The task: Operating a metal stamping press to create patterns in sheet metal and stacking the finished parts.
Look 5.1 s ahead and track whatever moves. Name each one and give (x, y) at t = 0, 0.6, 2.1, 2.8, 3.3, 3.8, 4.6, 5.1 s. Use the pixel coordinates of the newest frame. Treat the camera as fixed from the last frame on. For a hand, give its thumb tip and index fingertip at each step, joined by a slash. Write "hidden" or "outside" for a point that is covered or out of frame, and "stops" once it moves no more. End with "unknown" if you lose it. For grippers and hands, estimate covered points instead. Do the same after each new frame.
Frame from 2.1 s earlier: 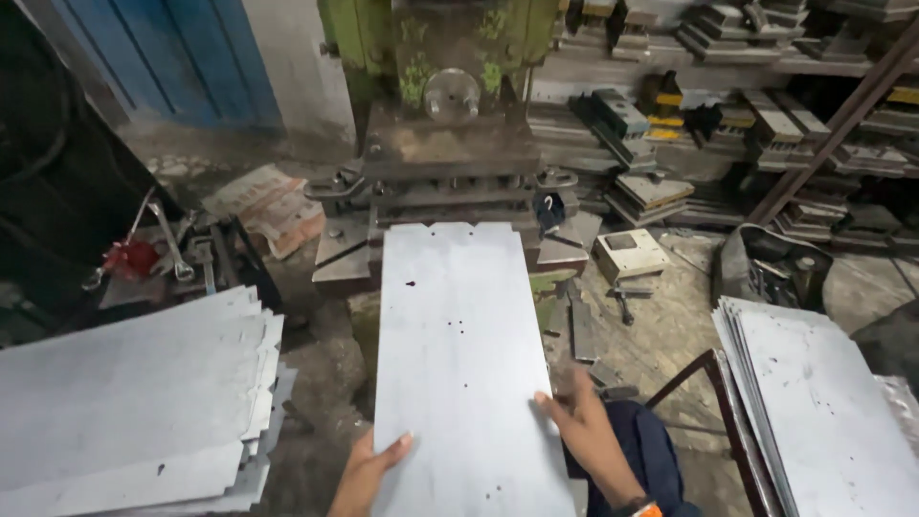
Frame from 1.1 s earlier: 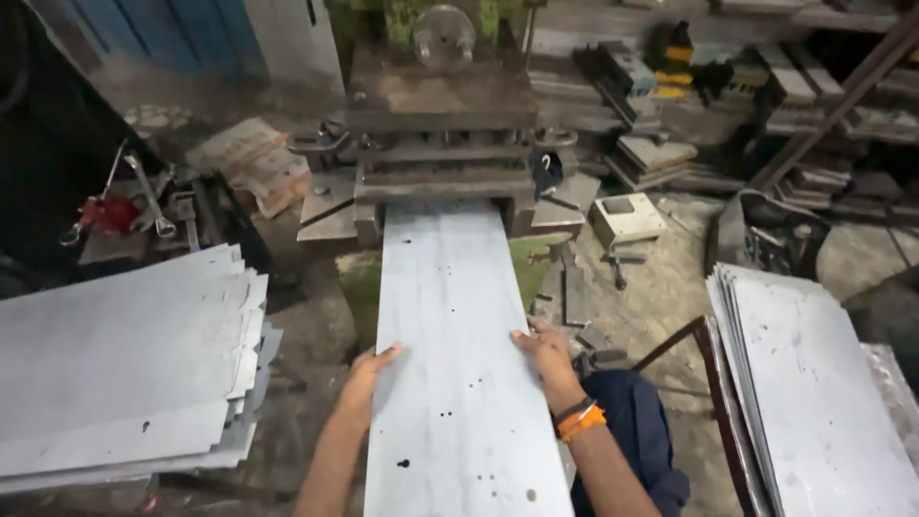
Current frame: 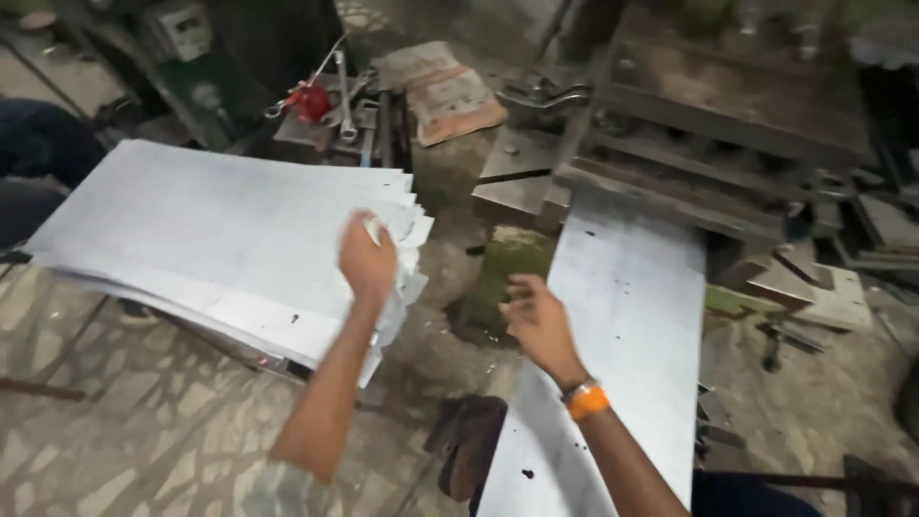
punched grey metal sheet: (223, 233) (270, 266) (699, 395) (690, 269) (707, 272) (693, 268) (696, 317) outside
left hand: (382, 233)/(372, 220) (279, 318)/(246, 334) (566, 314)/(563, 292) (614, 208)/(593, 200) (618, 210)/(602, 201) (610, 208)/(592, 198) (603, 236)/(578, 226) (548, 436)/(547, 391)
right hand: (508, 308)/(517, 277) (419, 302)/(428, 294) (734, 356)/(734, 338) (723, 230)/(726, 230) (732, 231)/(736, 232) (721, 230)/(727, 235) (725, 257)/(738, 259) (691, 477)/(701, 433)

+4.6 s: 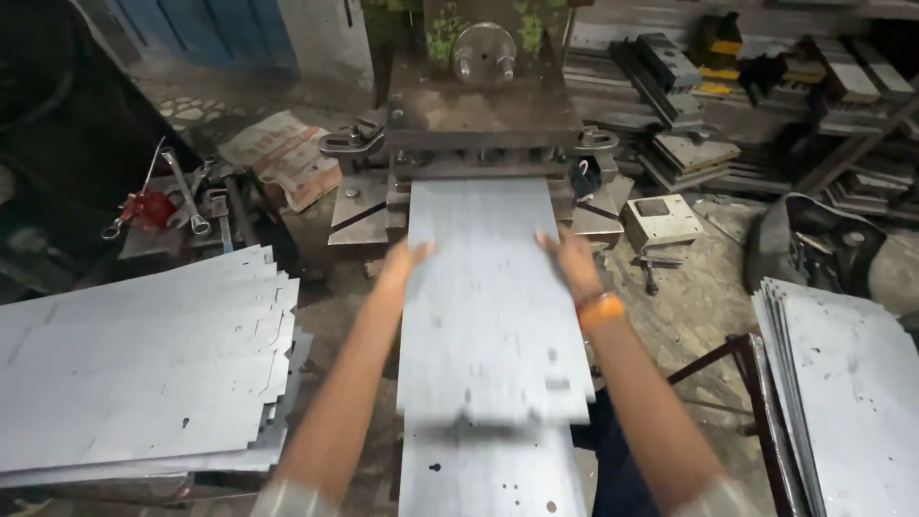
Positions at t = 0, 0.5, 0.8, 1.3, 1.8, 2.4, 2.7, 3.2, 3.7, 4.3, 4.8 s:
punched grey metal sheet: (488, 287) (480, 432) (466, 410) (519, 358) stops
punched grey metal sheet: (122, 366) (122, 366) (122, 366) (81, 372) (165, 377) (401, 384) (484, 352) (496, 335) (476, 269) (483, 255) (489, 259)
left hand: (437, 245)/(421, 243) (423, 436)/(419, 397) (438, 382)/(427, 362) (203, 313)/(157, 312) (166, 420)/(115, 470) (337, 443)/(333, 426) (445, 379)/(434, 359) (425, 321)/(433, 321) (430, 235)/(423, 224) (436, 222)/(422, 219) (440, 224)/(428, 222)
right hand: (537, 228)/(554, 225) (555, 418)/(559, 378) (549, 365)/(560, 340) (339, 338)/(344, 315) (322, 349)/(331, 343) (483, 415)/(484, 374) (565, 352)/(563, 329) (581, 323)/(578, 308) (533, 223)/(534, 209) (532, 206)/(536, 198) (538, 210)/(545, 202)

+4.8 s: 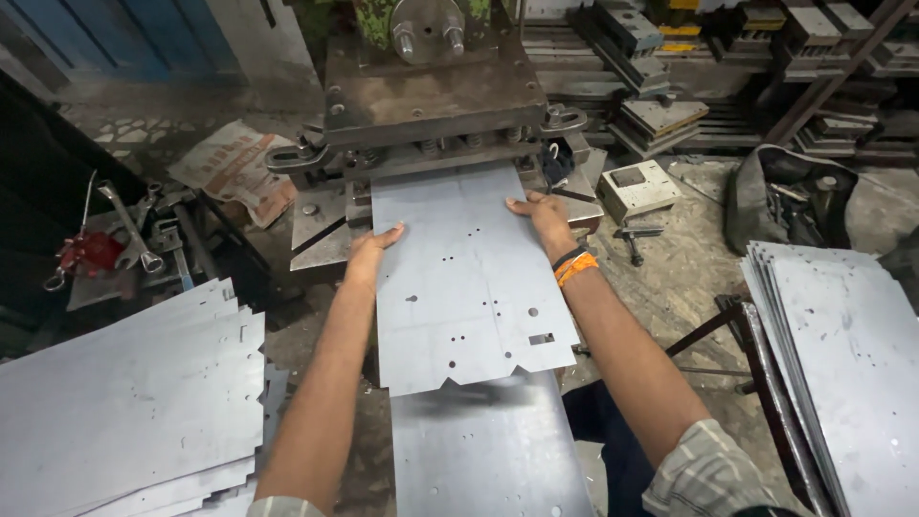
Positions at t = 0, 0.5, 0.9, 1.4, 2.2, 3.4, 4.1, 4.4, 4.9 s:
punched grey metal sheet: (462, 261) (459, 260) (457, 259) (461, 302) (440, 404) (476, 459) stops
punched grey metal sheet: (118, 402) (118, 402) (118, 402) (118, 402) (118, 402) (226, 470) (465, 384) (485, 344) (457, 266)
left hand: (402, 233)/(390, 231) (406, 231)/(392, 229) (408, 230)/(394, 229) (398, 280)/(380, 267) (369, 425)/(334, 381) outside (412, 451)/(409, 417) (391, 348)/(393, 333) (393, 238)/(384, 236)
right hand: (506, 207)/(514, 195) (506, 207)/(511, 201) (504, 209)/(512, 203) (511, 248)/(524, 232) (515, 379)/(523, 342) outside/(405, 496) (563, 418)/(551, 382) (550, 332)/(551, 311) (509, 217)/(515, 206)

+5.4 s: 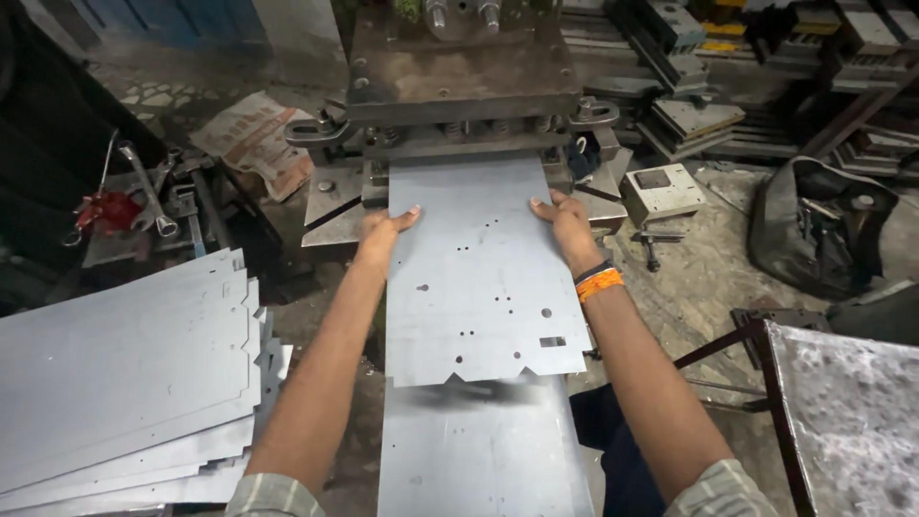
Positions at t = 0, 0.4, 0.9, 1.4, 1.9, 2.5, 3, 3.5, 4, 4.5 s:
punched grey metal sheet: (478, 256) (477, 253) (472, 250) (476, 266) (462, 481) (440, 446) (498, 421) stops
punched grey metal sheet: (112, 371) (112, 371) (112, 371) (112, 371) (112, 371) (112, 371) (23, 390) (100, 390) (186, 414) (373, 385)
left hand: (420, 214)/(411, 213) (418, 213)/(410, 212) (421, 210)/(409, 209) (424, 213)/(414, 208) (415, 413)/(417, 390) (423, 364)/(402, 352) (184, 330)/(132, 326) (220, 427)/(170, 418) (132, 478)/(122, 461) (320, 484)/(316, 451)
right hand: (535, 202)/(540, 194) (537, 201)/(540, 194) (532, 202)/(537, 195) (538, 206)/(541, 195) (541, 370)/(546, 338) (515, 326)/(528, 311) (337, 362)/(340, 336) (306, 353)/(310, 358) (383, 324)/(337, 373) (465, 399)/(458, 409)

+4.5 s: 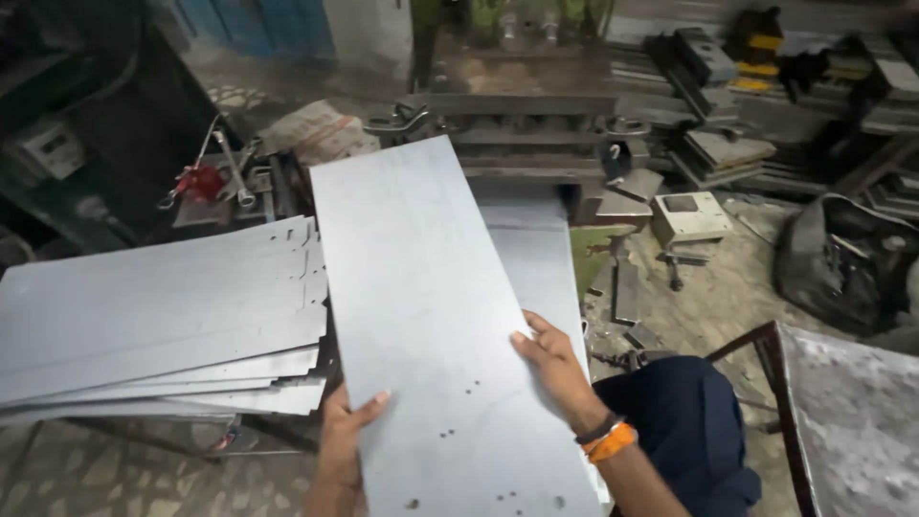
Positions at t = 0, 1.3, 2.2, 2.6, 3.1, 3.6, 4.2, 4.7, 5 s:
punched grey metal sheet: (431, 330) (523, 244) (529, 239) (530, 242) (528, 266) (532, 349) (507, 304) stops
punched grey metal sheet: (158, 313) (158, 313) (158, 313) (158, 313) (158, 313) (158, 313) (158, 313) (184, 319) (246, 321)
left hand: (383, 403)/(378, 381) (488, 201)/(474, 197) (491, 199)/(480, 195) (491, 200)/(478, 196) (485, 225)/(469, 216) (481, 362)/(474, 340) (384, 302)/(369, 270) (343, 296)/(317, 288) (266, 364)/(247, 387)
right hand: (517, 337)/(508, 350) (580, 196)/(582, 189) (587, 196)/(589, 194) (582, 197)/(585, 192) (588, 226)/(596, 218) (590, 342)/(592, 322) (532, 285)/(530, 263) (372, 301)/(388, 308) (374, 305)/(386, 306)

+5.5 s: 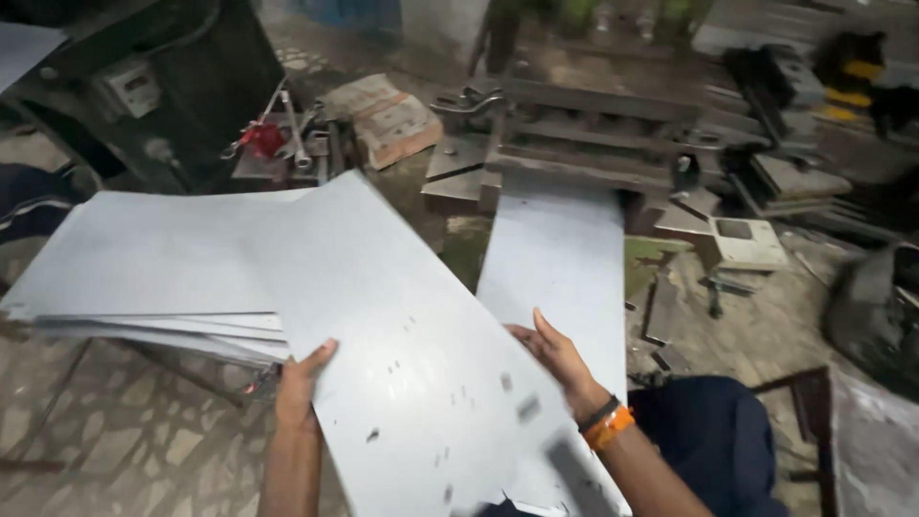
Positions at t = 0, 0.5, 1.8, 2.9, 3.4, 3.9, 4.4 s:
punched grey metal sheet: (409, 352) (549, 337) (561, 248) (572, 247) stops
left hand: (330, 352)/(323, 334) (509, 354)/(505, 340) (531, 196)/(519, 192) (538, 198)/(527, 191) (535, 196)/(525, 190) (525, 199)/(513, 193) (532, 201)/(512, 200)
right hand: (536, 314)/(501, 331) (633, 344)/(621, 324) (636, 204)/(634, 202) (639, 197)/(640, 195) (636, 195)/(637, 194) (631, 200)/(634, 200) (628, 200)/(631, 203)

